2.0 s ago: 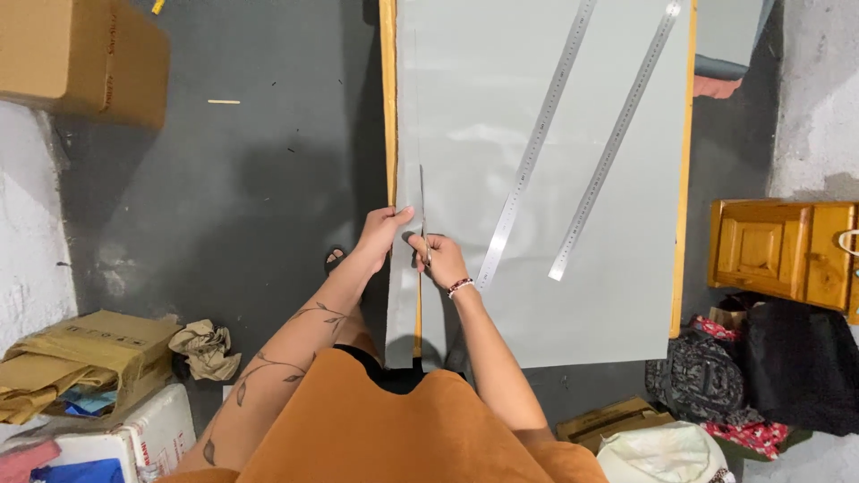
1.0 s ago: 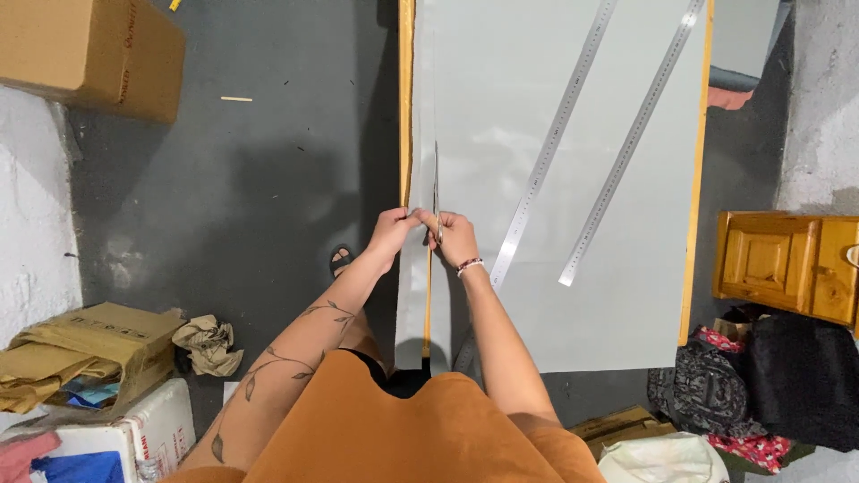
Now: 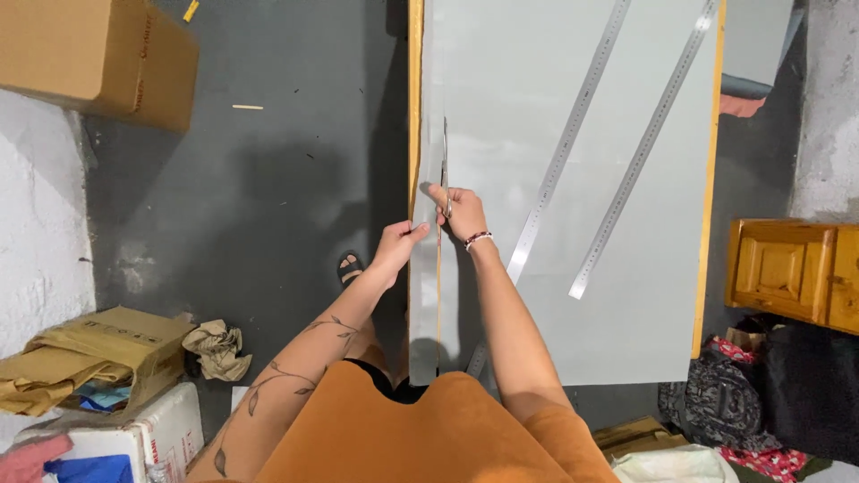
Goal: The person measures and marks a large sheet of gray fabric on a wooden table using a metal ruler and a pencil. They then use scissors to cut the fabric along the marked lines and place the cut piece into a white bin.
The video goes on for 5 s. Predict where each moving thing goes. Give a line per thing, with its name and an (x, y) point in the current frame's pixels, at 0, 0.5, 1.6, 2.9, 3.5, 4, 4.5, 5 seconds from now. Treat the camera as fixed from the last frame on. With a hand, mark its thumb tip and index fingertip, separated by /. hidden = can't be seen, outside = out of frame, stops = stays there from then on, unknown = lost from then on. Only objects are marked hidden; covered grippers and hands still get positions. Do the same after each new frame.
metal scissors: (446, 176) (447, 172) (448, 136) (449, 99) (449, 101) (463, 89) (460, 51) (463, 72)
large gray fabric sheet: (568, 158) (566, 124) (568, 113) (573, 107) (575, 108) (576, 103) stops
narrow gray fabric strip: (424, 288) (426, 259) (429, 230) (428, 213) (429, 213) (428, 194) stops
left hand: (426, 226)/(416, 228) (433, 121)/(433, 136) (435, 123)/(432, 139) (438, 121)/(435, 136) (439, 121)/(436, 134) (418, 100)/(422, 120) (421, 104)/(423, 124) (419, 109)/(422, 126)
right hand: (426, 184)/(437, 216) (426, 182)/(441, 213) (427, 144)/(439, 177) (432, 107)/(440, 143) (430, 111)/(441, 144) (468, 86)/(477, 135) (461, 51)/(477, 98) (454, 89)/(475, 110)

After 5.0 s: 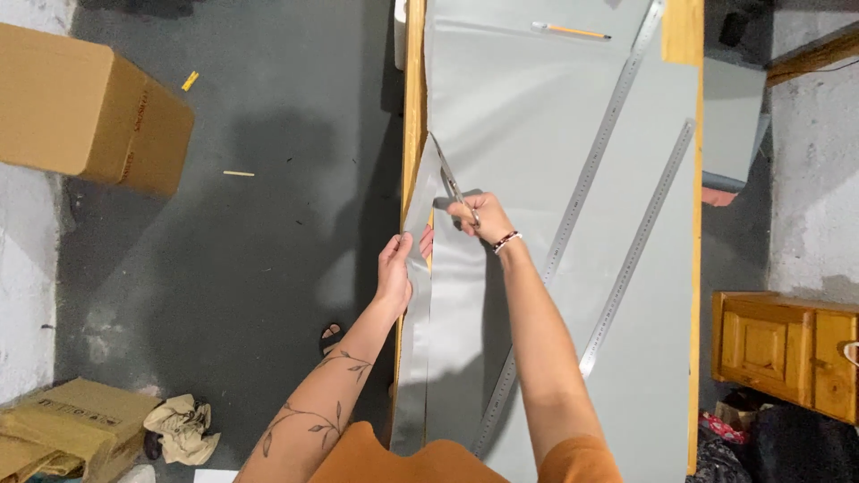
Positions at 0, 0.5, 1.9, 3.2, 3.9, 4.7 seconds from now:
metal scissors: (454, 185) (430, 165) (444, 97) outside (394, 295) outside
large gray fabric sheet: (564, 208) (539, 197) stops
narrow gray fabric strip: (416, 309) (396, 317) outside hidden hidden hidden
left hand: (410, 228)/(411, 244) (373, 234)/(379, 240) outside outside (350, 269)/(394, 268) outside
right hand: (444, 200)/(465, 221) (417, 174)/(435, 205) (430, 85)/(422, 110) outside (361, 291)/(375, 294) outside

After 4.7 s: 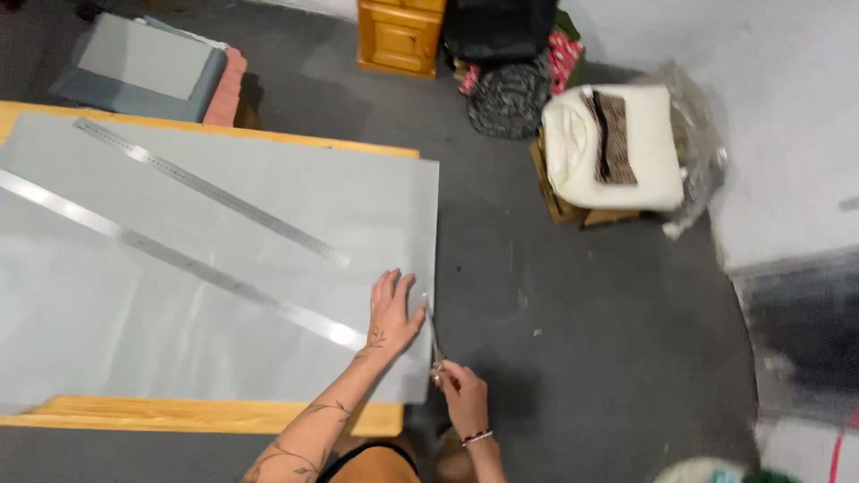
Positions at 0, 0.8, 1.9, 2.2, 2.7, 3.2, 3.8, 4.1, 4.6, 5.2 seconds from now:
metal scissors: (438, 349) (444, 188) (232, 54) (92, 102) outside outside outside outside stops
long steel ruler: (168, 255) (168, 255) (168, 255) (168, 255) (168, 255) (168, 255) (168, 255) (180, 257) (174, 251) (145, 267)
short steel ruler: (215, 192) (215, 192) (215, 192) (215, 195) (226, 206) (217, 193) (223, 247) (208, 257) (208, 261) (195, 248)
left hand: (417, 304)/(408, 277) (375, 230)/(345, 241) (276, 149)/(268, 179) (215, 165)/(206, 189) (210, 185)/(199, 200) (197, 180)/(199, 186) (200, 227)/(197, 244) (205, 238)/(189, 251) (194, 241)/(190, 253) (178, 228)/(176, 237)
right hand: (437, 370)/(431, 374) (464, 196)/(458, 198) (253, 37)/(248, 43) (119, 81)/(115, 89) outside outside outside (29, 178)/(9, 196) (32, 175)/(13, 184) (12, 171)/(24, 167)

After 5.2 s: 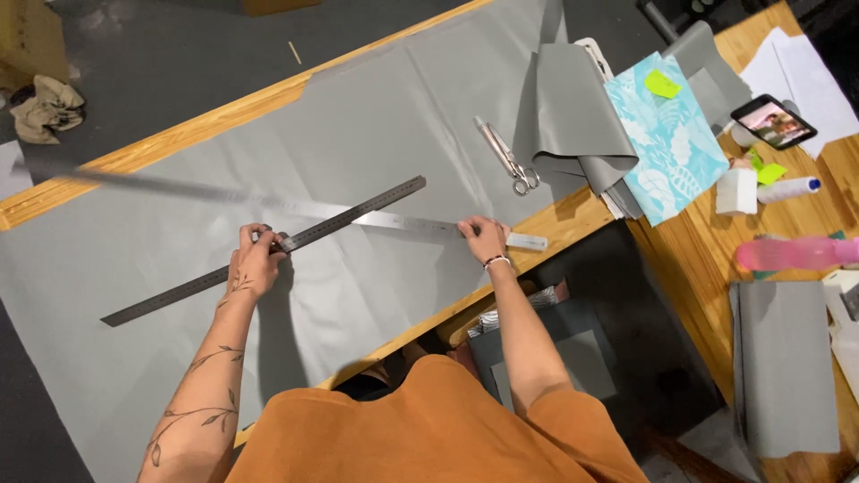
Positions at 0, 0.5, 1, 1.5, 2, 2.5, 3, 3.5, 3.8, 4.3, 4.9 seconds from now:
long steel ruler: (315, 211) (347, 169) (307, 206) (291, 180) (279, 170) (275, 165) (275, 171) (281, 163) (331, 143) (445, 134) (469, 140)
short steel ruler: (275, 248) (288, 252) (272, 255) (263, 249) (279, 249) (294, 252) (296, 249) (283, 256) (295, 263) (308, 273) (322, 276)
left hand: (283, 255)/(278, 246) (290, 259)/(285, 255) (273, 262)/(253, 215) (271, 258)/(262, 229) (295, 248)/(286, 243) (311, 250)/(297, 247) (315, 252)/(303, 246) (302, 261)/(293, 251) (314, 266)/(305, 256) (318, 280)/(317, 270) (325, 285)/(331, 268)
right hand: (458, 220)/(463, 228) (480, 213)/(487, 226) (471, 182)/(490, 197) (419, 127)/(439, 123) (417, 105)/(421, 89) (432, 151)/(430, 125) (384, 133)/(379, 111) (363, 121)/(379, 130) (400, 156)/(414, 164) (469, 186)/(480, 178) (471, 197)/(472, 187)

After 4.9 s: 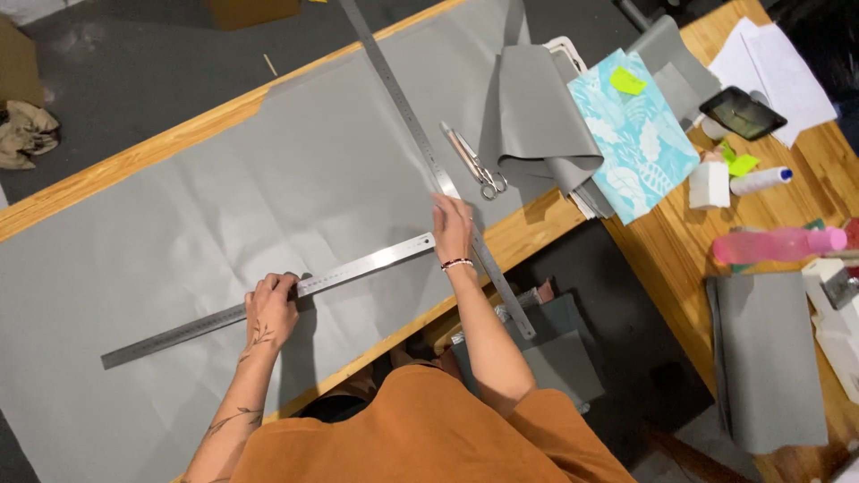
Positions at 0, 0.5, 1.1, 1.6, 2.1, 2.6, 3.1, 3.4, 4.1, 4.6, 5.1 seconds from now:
long steel ruler: (427, 150) (409, 154) stops
short steel ruler: (285, 295) (295, 294) (339, 204) (347, 162) (361, 178) (413, 166) (420, 175) stops
large gray fabric sheet: (282, 248) (282, 248) (282, 248) (301, 240) (288, 237) (345, 204) (362, 202) (366, 204) (361, 204) stops
left hand: (289, 303)/(295, 286) (304, 300)/(313, 281) (137, 441)/outside outside (174, 391)/(170, 403) (341, 326)/(345, 320) (367, 334)/(368, 325) (347, 339)/(332, 315) (273, 323)/(245, 301) stops
right hand: (434, 207)/(435, 197) (351, 297)/(341, 258) (368, 251)/(372, 234) (376, 239)/(387, 221) (369, 242)/(376, 224) (423, 232)/(428, 215) (358, 279)/(361, 269) (369, 271)/(371, 264) stops

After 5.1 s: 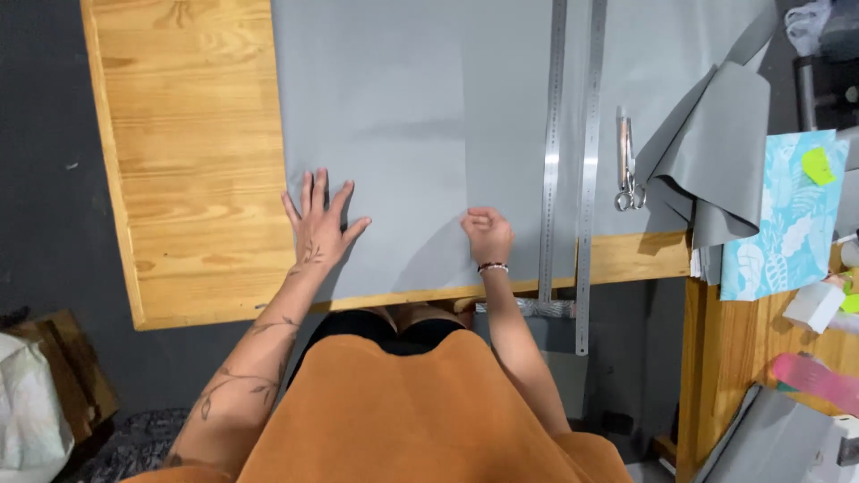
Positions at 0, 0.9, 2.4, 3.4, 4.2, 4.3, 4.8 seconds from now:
left hand: (368, 218)/(351, 181) (370, 215)/(352, 180) (372, 215)/(353, 178) (373, 204)/(351, 160) (374, 211)/(357, 175) stops
right hand: (464, 218)/(471, 211) (464, 234)/(473, 229) (440, 213)/(443, 202) (415, 31)/outside (402, 100)/(408, 62) (402, 140)/(408, 103) (511, 213)/(515, 201)

